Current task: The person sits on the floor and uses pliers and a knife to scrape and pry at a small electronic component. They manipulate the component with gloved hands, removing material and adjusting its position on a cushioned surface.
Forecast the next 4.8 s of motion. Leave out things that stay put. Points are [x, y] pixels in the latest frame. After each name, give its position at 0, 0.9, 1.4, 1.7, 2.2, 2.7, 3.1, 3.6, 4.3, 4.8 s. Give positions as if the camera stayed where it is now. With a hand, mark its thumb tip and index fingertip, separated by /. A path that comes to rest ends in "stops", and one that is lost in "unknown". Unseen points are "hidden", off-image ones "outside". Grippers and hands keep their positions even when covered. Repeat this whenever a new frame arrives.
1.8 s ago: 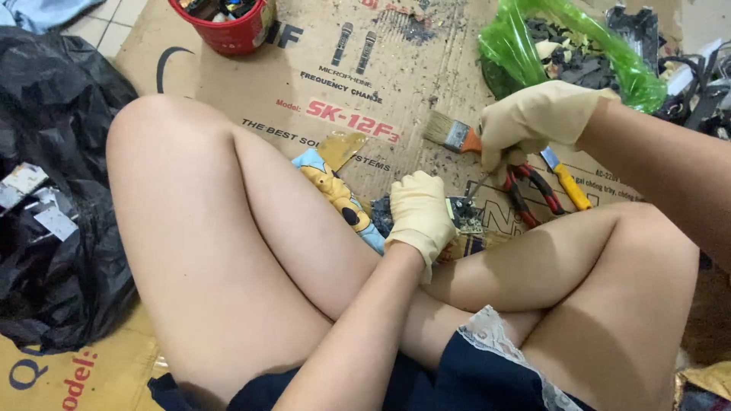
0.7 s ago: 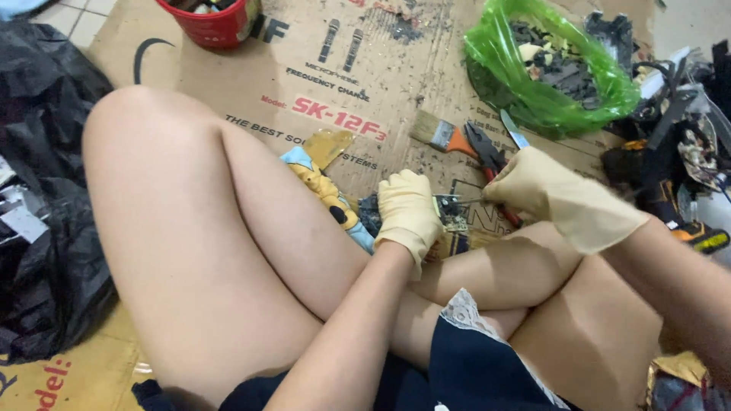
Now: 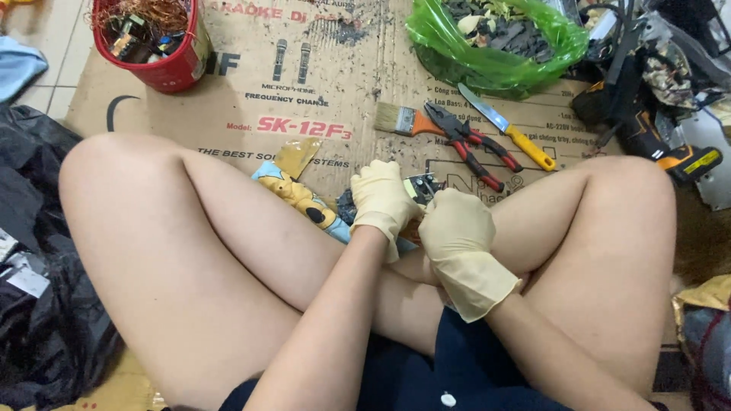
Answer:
black-coated circuit board: hidden hidden hidden hidden [401, 192] [400, 190] [401, 191] [410, 196] [427, 192] [409, 192]
wooden-handled screwdriver: [440, 211] [457, 198] [432, 209] [458, 195] [470, 200] [493, 165] [497, 161] [501, 162] [513, 158] [500, 155]
right hand: [426, 206]/[425, 200] [450, 197]/[458, 206] [402, 210]/[408, 217] [458, 203]/[461, 205] [459, 195]/[455, 191] [498, 173]/[494, 158] [504, 161]/[496, 151] [510, 160]/[505, 150] [530, 150]/[520, 152] [507, 157]/[497, 167]

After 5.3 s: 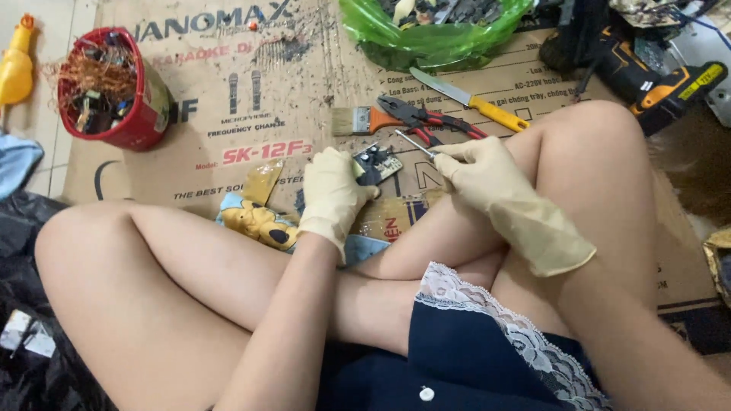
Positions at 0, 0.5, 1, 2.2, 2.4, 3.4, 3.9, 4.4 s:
black-coated circuit board: [348, 183] [347, 186] [348, 188] [351, 197] [351, 194] [348, 195] stops
wooden-handled screwdriver: [436, 156] [415, 145] [409, 144] [397, 173] [395, 185] [408, 150] [406, 147] [410, 185]
right hand: [438, 162]/[436, 169] [413, 146]/[413, 146] [413, 141]/[421, 146] [387, 175]/[399, 179] [389, 187]/[398, 194] [405, 151]/[404, 147] [411, 148]/[407, 144] [406, 193]/[412, 181]

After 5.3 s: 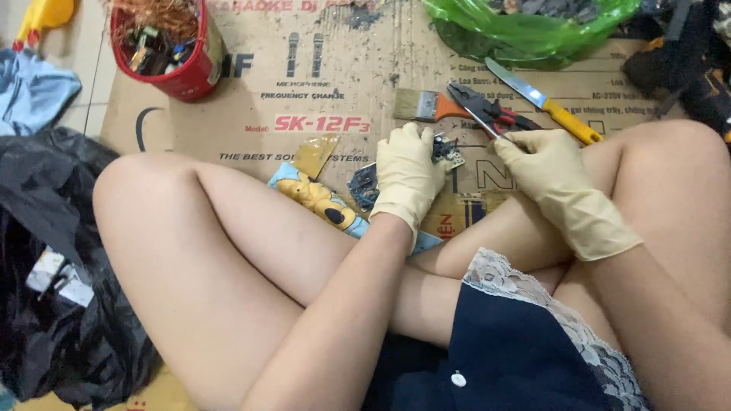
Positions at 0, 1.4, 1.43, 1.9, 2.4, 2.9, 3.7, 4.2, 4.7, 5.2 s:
wooden-handled screwdriver: [498, 139] [480, 147] [480, 146] [480, 141] [468, 140] [474, 140] [507, 115] [481, 153] [494, 156] [494, 156]
left hand: [445, 166]/[428, 135] [432, 185]/[398, 152] [433, 185]/[398, 152] [433, 179]/[395, 148] [436, 176]/[395, 146] [436, 172]/[393, 145] [436, 176]/[391, 148] stops
right hand: [498, 144]/[494, 149] [477, 150]/[478, 153] [478, 150]/[477, 153] [480, 141]/[479, 148] [463, 136]/[473, 152] [471, 136]/[485, 142] [502, 122]/[509, 121] [452, 157]/[451, 138] [495, 75]/[489, 67] [443, 160]/[434, 134]

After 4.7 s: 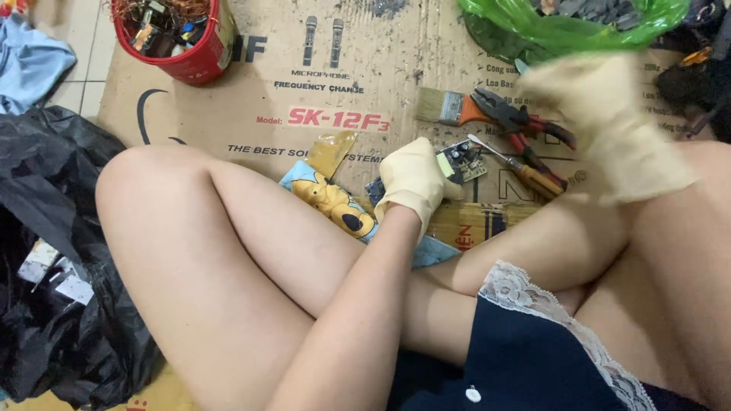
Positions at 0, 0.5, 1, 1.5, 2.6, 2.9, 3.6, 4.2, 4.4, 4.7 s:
black-coated circuit board: [427, 176] [428, 175] [427, 177] [431, 171] [450, 193] stops
left hand: [455, 184]/[412, 146] [457, 185]/[411, 146] [456, 183]/[409, 143] [462, 184]/[413, 142] [578, 197]/[594, 186] [581, 190]/[589, 187] [553, 188]/[552, 194] [574, 229]/[564, 222] [612, 272]/[614, 276] [533, 208]/[531, 207]
right hand: [535, 84]/[529, 74] [464, 167]/[457, 138] [464, 163]/[458, 151] [489, 135]/[495, 103] [712, 143]/[590, 90] [690, 138]/[584, 88] [593, 114]/[523, 111] [567, 120]/[557, 105] [637, 134]/[592, 80] [510, 140]/[514, 158]

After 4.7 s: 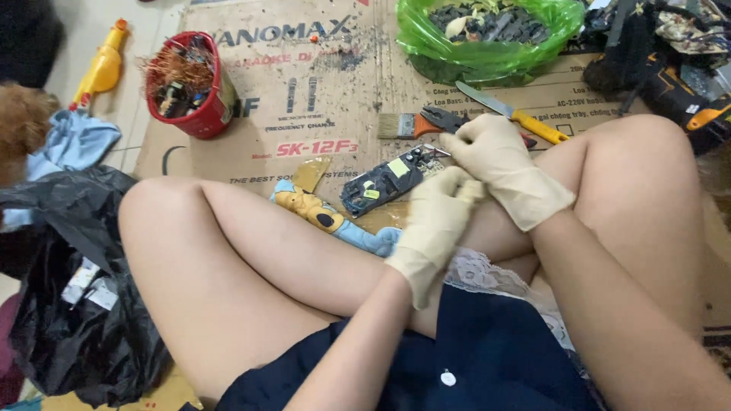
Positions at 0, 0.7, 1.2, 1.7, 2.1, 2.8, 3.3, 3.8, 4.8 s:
wooden-handled screwdriver: [459, 159] [454, 153] [452, 160] [442, 158] [441, 152] [430, 149] [423, 182] [436, 170] [425, 185]
left hand: [473, 186]/[473, 186] [423, 202]/[385, 173] [423, 205]/[384, 177] [426, 201]/[390, 180] [425, 200]/[392, 181] [422, 197]/[395, 183] [420, 197]/[398, 183] [413, 195]/[394, 183] [412, 189]/[401, 185]
right hand: [450, 137]/[459, 152] [453, 155]/[463, 157] [455, 159]/[465, 162] [453, 159]/[467, 171] [454, 156]/[465, 170] [439, 154]/[449, 160] [430, 179]/[441, 192] [443, 173]/[454, 183] [430, 196]/[444, 203]

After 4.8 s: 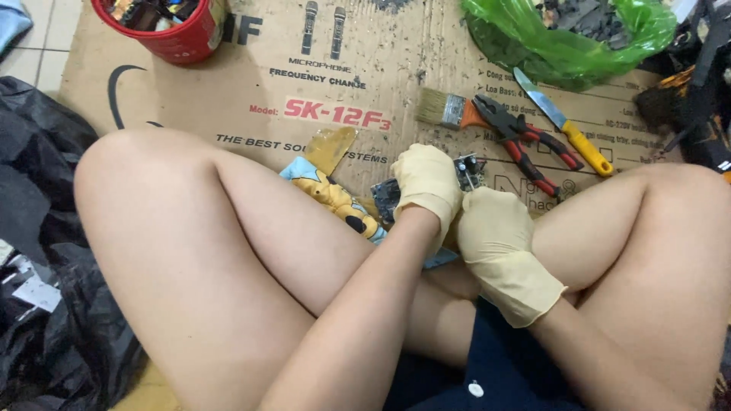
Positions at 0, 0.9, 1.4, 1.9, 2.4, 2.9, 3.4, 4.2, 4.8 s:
black-coated circuit board: [426, 187] [419, 178] [476, 144] [406, 136] [410, 158] [416, 163] [418, 167] [483, 118] [498, 128]
wooden-handled screwdriver: [476, 200] [531, 204] [538, 205] [548, 206] stops
red and black pliers: [520, 137] [520, 137] [520, 137] [520, 137] [520, 137] [520, 137] [501, 136] [541, 102] [498, 137]
left hand: [442, 190]/[427, 181] [432, 171]/[427, 164] [490, 135]/[493, 133] [443, 112]/[405, 134] [456, 168]/[402, 151] [458, 181]/[407, 156] [458, 186]/[410, 161] [554, 101]/[488, 104] [597, 97]/[493, 92]
right hand: [468, 207]/[476, 215] [515, 172]/[538, 179] [538, 140]/[521, 127] [610, 69]/[629, 43] [524, 186]/[525, 171] [503, 176]/[519, 163] [503, 170]/[526, 155] [550, 117]/[545, 140] [510, 148]/[506, 164]

